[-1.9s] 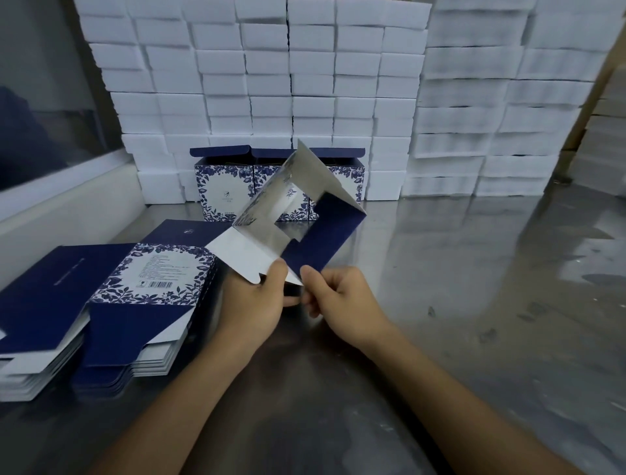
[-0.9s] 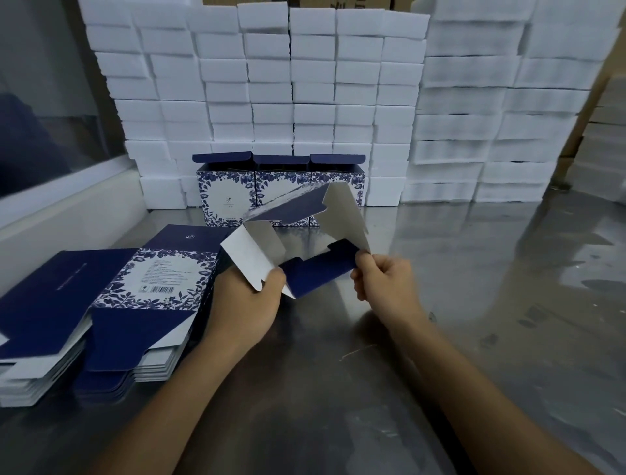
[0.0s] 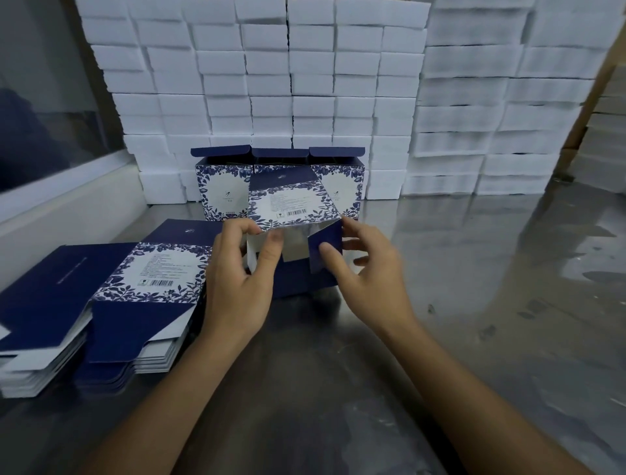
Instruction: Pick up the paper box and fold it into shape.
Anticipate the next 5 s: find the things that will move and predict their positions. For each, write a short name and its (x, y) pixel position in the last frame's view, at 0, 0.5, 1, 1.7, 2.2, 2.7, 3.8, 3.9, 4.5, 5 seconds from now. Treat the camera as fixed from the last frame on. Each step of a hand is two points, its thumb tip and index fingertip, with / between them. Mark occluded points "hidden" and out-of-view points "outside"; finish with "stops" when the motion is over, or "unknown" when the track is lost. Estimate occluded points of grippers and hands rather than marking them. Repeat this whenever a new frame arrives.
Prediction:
navy floral paper box: (291, 233) (299, 243) (292, 243) (321, 249) (312, 250) (317, 247) (307, 243) (309, 243) (309, 244) (302, 249)
left hand: (276, 232)/(265, 232) (282, 232)/(267, 237) (276, 232)/(261, 236) (287, 243)/(276, 236) (273, 247)/(260, 272) (291, 285)/(268, 304) (289, 245)/(289, 230) (291, 246)/(291, 231) (282, 248)/(276, 225) (289, 270)/(264, 228)
right hand: (326, 245)/(338, 217) (338, 242)/(343, 250) (326, 270)/(333, 263) (350, 227)/(356, 231) (341, 234)/(344, 238) (347, 228)/(349, 225) (308, 241)/(296, 238) (312, 239)/(301, 239) (338, 239)/(341, 225) (316, 267)/(335, 221)

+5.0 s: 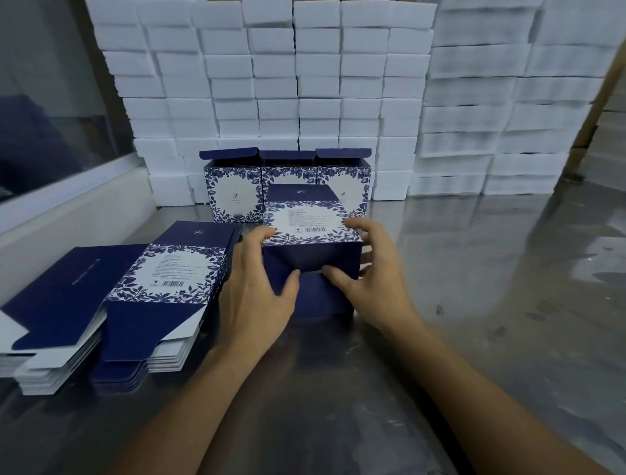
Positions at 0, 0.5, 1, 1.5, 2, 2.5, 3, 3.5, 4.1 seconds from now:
navy floral paper box: (310, 250) (310, 213) (312, 226) (321, 235) (323, 234) (319, 231) (308, 230) (304, 223) (292, 239)
left hand: (298, 271)/(273, 229) (260, 242)/(270, 240) (316, 264)/(281, 234) (326, 294)/(281, 259) (319, 299)/(279, 242) (314, 298)/(281, 244) (320, 291)/(271, 229) (251, 223)/(259, 218) (233, 236)/(247, 242)
right hand: (324, 268)/(343, 222) (360, 242)/(357, 228) (351, 230)/(333, 238) (376, 220)/(362, 237) (372, 244)/(372, 272) (353, 252)/(365, 280) (340, 240)/(334, 265) (365, 221)/(361, 195) (339, 227)/(338, 202)

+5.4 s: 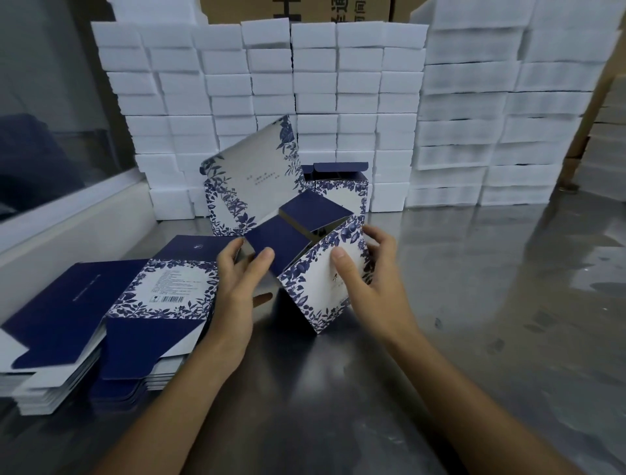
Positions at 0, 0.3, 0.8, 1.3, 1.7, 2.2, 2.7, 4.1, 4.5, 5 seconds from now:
navy floral paper box: (305, 250) (307, 265) (303, 271) (317, 269) (321, 272) (313, 271) (312, 269) (309, 278) (317, 273) (315, 270)
left hand: (267, 252)/(249, 236) (236, 252)/(256, 246) (289, 254)/(247, 222) (278, 255)/(274, 221) (290, 257)/(288, 246) (286, 256)/(284, 247) (280, 257)/(280, 244) (271, 261)/(244, 220) (292, 261)/(295, 240) (281, 261)/(290, 242)
right hand: (337, 250)/(357, 225) (355, 237)/(342, 238) (358, 241)/(367, 234) (371, 226)/(370, 228) (331, 243)/(330, 240) (324, 254)/(325, 243) (359, 244)/(356, 239) (310, 286)/(338, 216) (311, 257)/(314, 239) (306, 253)/(301, 251)

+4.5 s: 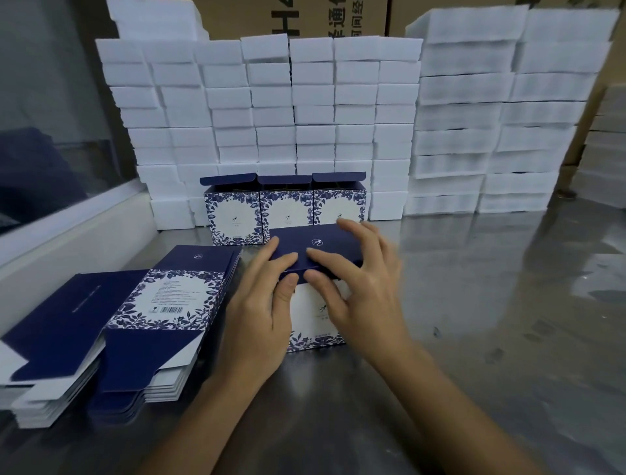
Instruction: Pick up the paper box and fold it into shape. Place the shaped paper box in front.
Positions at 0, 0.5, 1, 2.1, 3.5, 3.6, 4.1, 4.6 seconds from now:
navy floral paper box: (315, 284) (313, 280) (312, 282) (371, 256) (389, 209) stops
left hand: (290, 271)/(293, 251) (280, 272)/(288, 252) (278, 268)/(284, 251) (288, 302)/(275, 287) (284, 305)/(272, 305) (284, 304)/(272, 304) (247, 295)/(216, 276) (197, 301)/(188, 290)
right hand: (309, 268)/(312, 250) (304, 264)/(299, 262) (321, 262)/(323, 253) (365, 247)/(365, 233) (352, 255)/(357, 258) (352, 262)/(355, 265) (351, 301)/(353, 302) (357, 293)/(353, 301)

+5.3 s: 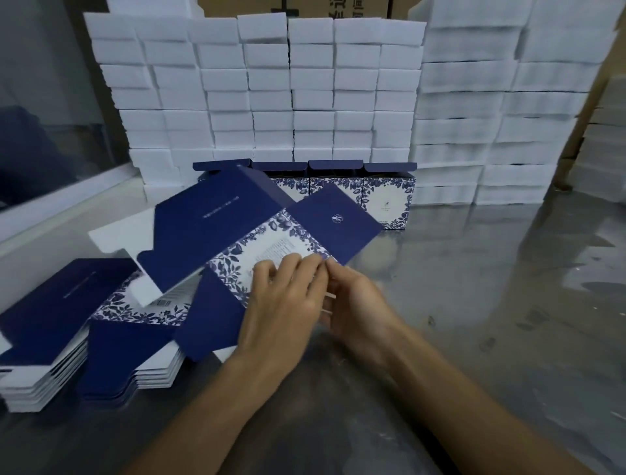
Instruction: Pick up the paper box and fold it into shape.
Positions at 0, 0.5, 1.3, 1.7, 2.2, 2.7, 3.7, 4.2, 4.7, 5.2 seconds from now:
navy floral paper box: (235, 250) (328, 250) (331, 243) (318, 261) (333, 263) (327, 259) (302, 259) (301, 247) (292, 243) (308, 247)
left hand: (300, 293)/(316, 265) (277, 259)/(246, 235) (253, 242)/(275, 235) (315, 276)/(315, 240) (267, 252)/(278, 245) (268, 276)/(266, 243) (250, 247)/(252, 264) (244, 238)/(257, 258) (230, 239)/(246, 269) (265, 258)/(259, 280)
right hand: (322, 261)/(300, 268) (404, 251)/(389, 266) (409, 232)/(380, 226) (326, 257)/(317, 236) (391, 243)/(374, 246) (385, 247)/(368, 236) (359, 240)/(347, 243) (377, 243)/(380, 232) (316, 274)/(323, 245) (346, 252)/(350, 257)

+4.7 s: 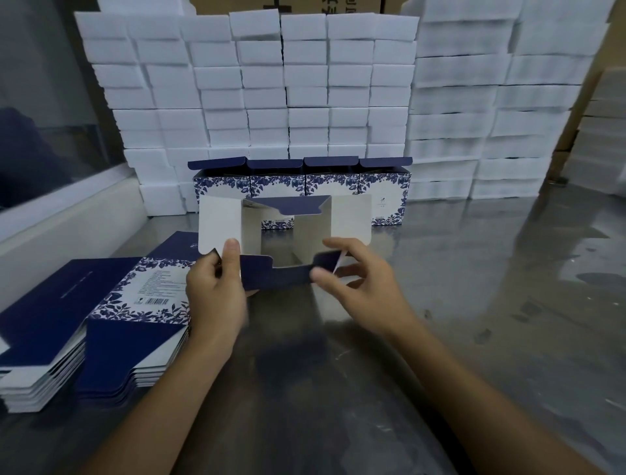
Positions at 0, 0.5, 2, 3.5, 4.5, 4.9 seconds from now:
navy floral paper box: (289, 240) (304, 243) (299, 241) (296, 252) (293, 252) (313, 255)
left hand: (226, 237)/(242, 267) (261, 254)/(256, 277) (282, 283)/(284, 296) (278, 248)/(270, 250) (271, 251)/(269, 241) (264, 250)/(283, 230)
right hand: (313, 270)/(319, 241) (342, 248)/(346, 252) (351, 245)/(349, 283) (335, 249)/(338, 258) (330, 289)/(335, 279) (341, 238)/(342, 239)

